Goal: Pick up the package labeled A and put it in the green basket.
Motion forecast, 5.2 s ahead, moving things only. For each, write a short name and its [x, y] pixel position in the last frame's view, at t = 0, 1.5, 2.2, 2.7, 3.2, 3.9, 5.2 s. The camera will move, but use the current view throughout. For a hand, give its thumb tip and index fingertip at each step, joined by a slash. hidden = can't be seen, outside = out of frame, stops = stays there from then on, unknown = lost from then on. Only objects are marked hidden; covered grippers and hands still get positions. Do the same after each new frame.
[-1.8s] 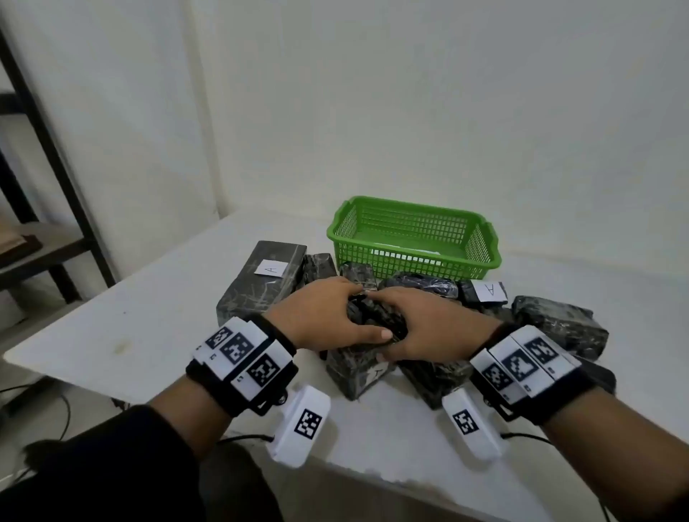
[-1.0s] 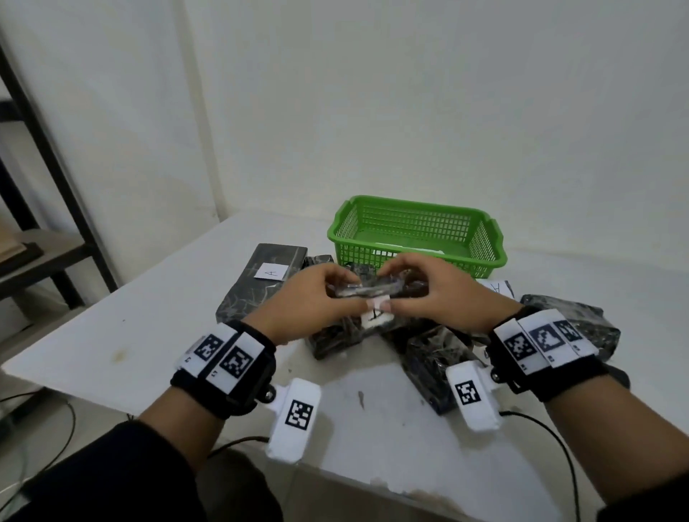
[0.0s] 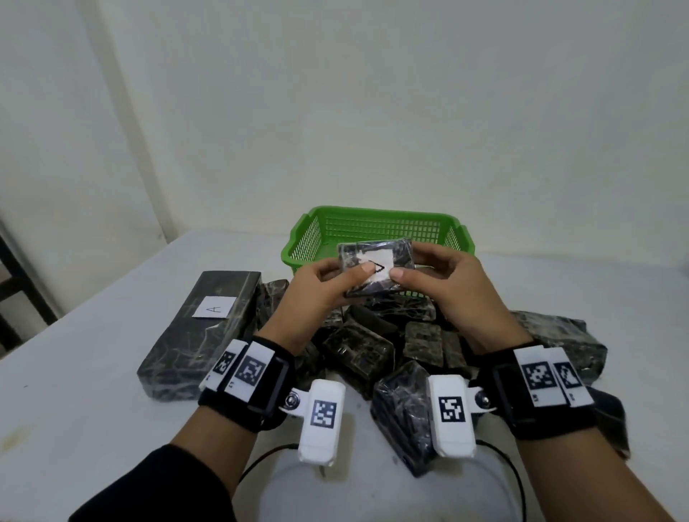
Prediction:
small black wrapped package labeled A: [376, 267] [383, 279] [386, 277] [385, 275] [392, 278] [384, 265] [389, 283]
left hand: [372, 267]/[369, 264] [376, 283]/[370, 258] [378, 290]/[369, 255] [377, 303]/[366, 248] [381, 284]/[378, 265] [374, 296]/[364, 248] [382, 298]/[377, 265]
right hand: [395, 277]/[403, 249] [397, 293]/[399, 273] [394, 283]/[404, 260] [406, 277]/[396, 277] [398, 273]/[403, 258] [396, 286]/[401, 257] [405, 285]/[406, 249]

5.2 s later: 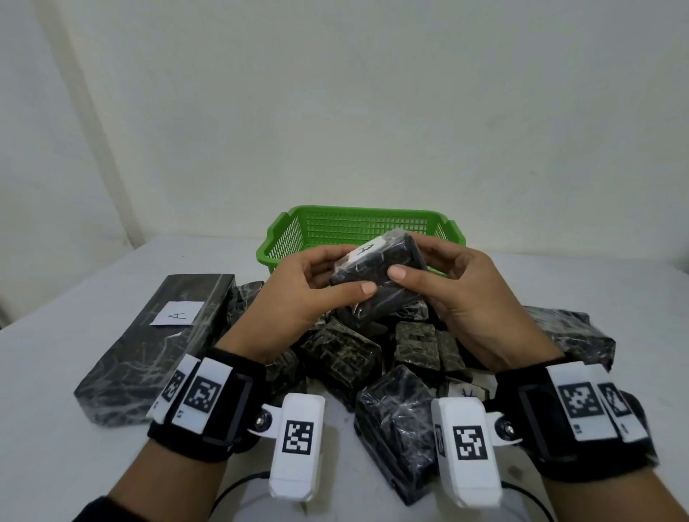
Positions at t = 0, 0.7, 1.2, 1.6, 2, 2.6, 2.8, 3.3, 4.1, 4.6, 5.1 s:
left hand: [370, 291]/[364, 256] [362, 246]/[367, 256] [368, 262]/[361, 247] [361, 267]/[365, 253] [356, 262]/[366, 247] [371, 274]/[356, 238] [364, 295]/[356, 235] [370, 288]/[360, 240] [358, 268]/[361, 250] [373, 310]/[358, 239] [367, 272]/[355, 253]
right hand: [395, 274]/[395, 238] [382, 299]/[384, 225] [375, 280]/[382, 247] [373, 290]/[382, 243] [379, 291]/[382, 245] [382, 289]/[387, 234] [396, 254]/[375, 257] [376, 279]/[380, 255] [380, 295]/[385, 237] [399, 266]/[380, 269] [383, 266]/[375, 267]

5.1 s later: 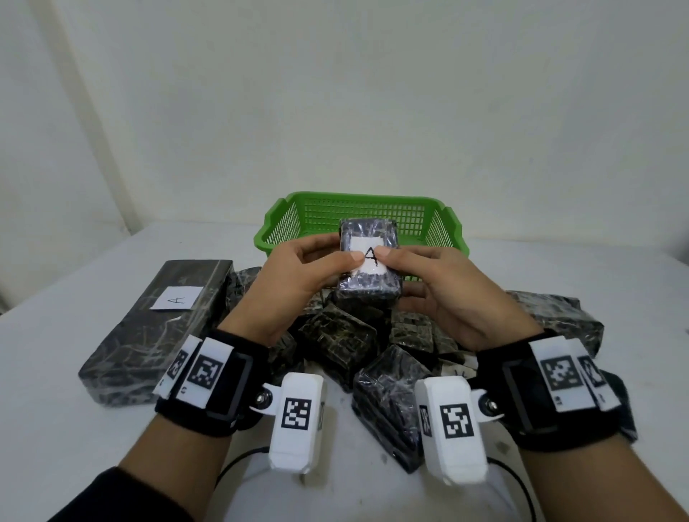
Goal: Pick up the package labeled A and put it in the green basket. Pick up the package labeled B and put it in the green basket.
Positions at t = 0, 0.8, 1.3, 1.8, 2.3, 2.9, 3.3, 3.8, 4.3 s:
small black wrapped package labeled A: [369, 259] [338, 193] [313, 207] [307, 218] [309, 224] stops
black wrapped package labeled B: [283, 354] [283, 354] [283, 354] [283, 354] [283, 354] [283, 354] [283, 354] [272, 352] [279, 334]
left hand: [362, 259]/[351, 240] [301, 180]/[292, 188] [288, 216]/[285, 218] [291, 207]/[288, 212] [283, 181]/[278, 184] [286, 182]/[269, 143] [260, 256]/[252, 200] [258, 378]/[234, 338] [250, 362]/[249, 318]
right hand: [378, 252]/[370, 254] [336, 187]/[344, 196] [314, 206]/[325, 213] [311, 218]/[321, 222] [316, 183]/[331, 192] [278, 183]/[321, 140] [255, 264]/[291, 199] [280, 387]/[263, 329] [272, 365]/[268, 308]

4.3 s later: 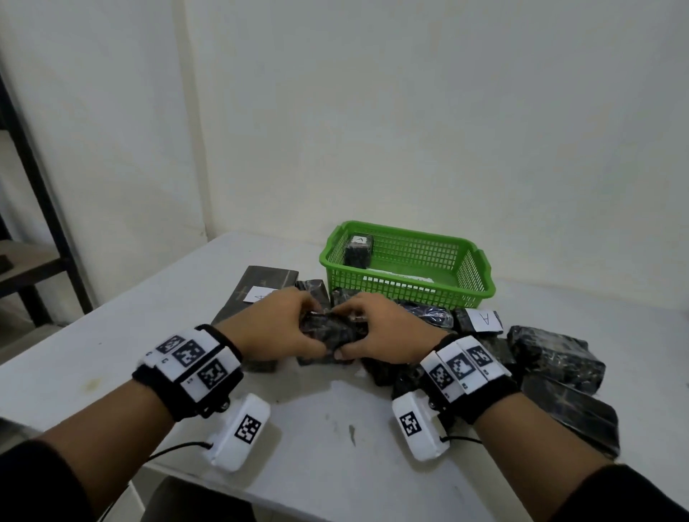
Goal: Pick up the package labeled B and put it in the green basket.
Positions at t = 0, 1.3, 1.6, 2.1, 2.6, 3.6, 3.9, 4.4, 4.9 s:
black wrapped package labeled B: [332, 335] [400, 272] [403, 283] [407, 284] [404, 275] [410, 293] [409, 292] [408, 286] [414, 284]
left hand: [323, 348]/[321, 317] [402, 271]/[397, 266] [404, 284]/[399, 275] [405, 289]/[404, 280] [406, 307]/[399, 263] [414, 293]/[402, 279] [406, 302]/[401, 278] [412, 311]/[406, 265] [409, 291]/[397, 270]
right hand: [336, 354]/[333, 311] [418, 271]/[412, 267] [420, 288]/[419, 277] [422, 291]/[423, 278] [427, 293]/[419, 276] [423, 298]/[423, 284] [428, 292]/[427, 276] [429, 289]/[423, 278] [422, 283]/[426, 270]

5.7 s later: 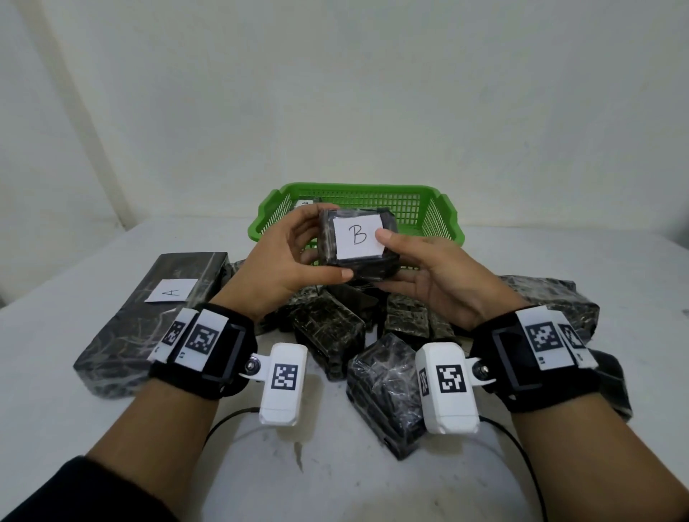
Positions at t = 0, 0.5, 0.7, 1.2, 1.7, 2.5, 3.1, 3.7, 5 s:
black wrapped package labeled B: [358, 243] [362, 261] [356, 255] [356, 238] [361, 243] [352, 245] [366, 247] [352, 241] [361, 267]
left hand: [351, 282]/[337, 216] [354, 263]/[349, 237] [344, 247]/[343, 232] [339, 259]/[334, 226] [351, 251]/[352, 235] [338, 253]/[346, 231] [352, 249]/[341, 214] [347, 268]/[340, 211] [346, 296]/[354, 222]
right hand: [383, 238]/[364, 244] [371, 249]/[369, 242] [366, 258]/[365, 240] [390, 217]/[379, 218] [368, 246]/[362, 236] [360, 248]/[366, 232] [377, 248]/[384, 229] [373, 245]/[372, 224] [378, 240]/[365, 247]

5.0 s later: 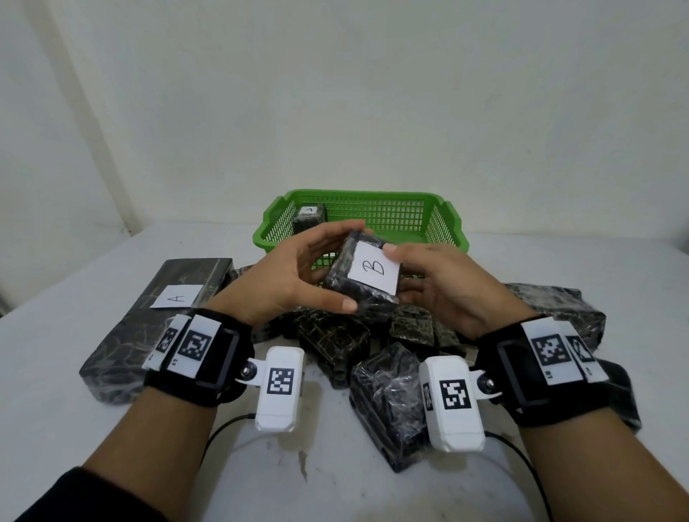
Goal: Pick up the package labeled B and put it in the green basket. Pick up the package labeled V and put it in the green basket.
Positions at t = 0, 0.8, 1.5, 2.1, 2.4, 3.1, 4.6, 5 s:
black wrapped package labeled B: [366, 274] [370, 255] [345, 202] [342, 221] stops
narrow black wrapped package: [241, 277] [241, 277] [241, 277] [241, 277] [241, 277] [241, 277] [243, 300] [245, 298]
left hand: [352, 303]/[359, 229] [347, 247]/[350, 243] [297, 178]/[290, 181] [283, 203]/[282, 207] [284, 203]/[286, 203] [286, 188]/[287, 192] [228, 296]/[259, 271] [235, 310]/[259, 275]
right hand: [383, 248]/[370, 254] [377, 239]/[374, 242] [347, 196]/[355, 202] [353, 216]/[361, 220] [343, 219]/[357, 223] [347, 208]/[363, 213] [230, 333]/[255, 315] [236, 325]/[254, 300]

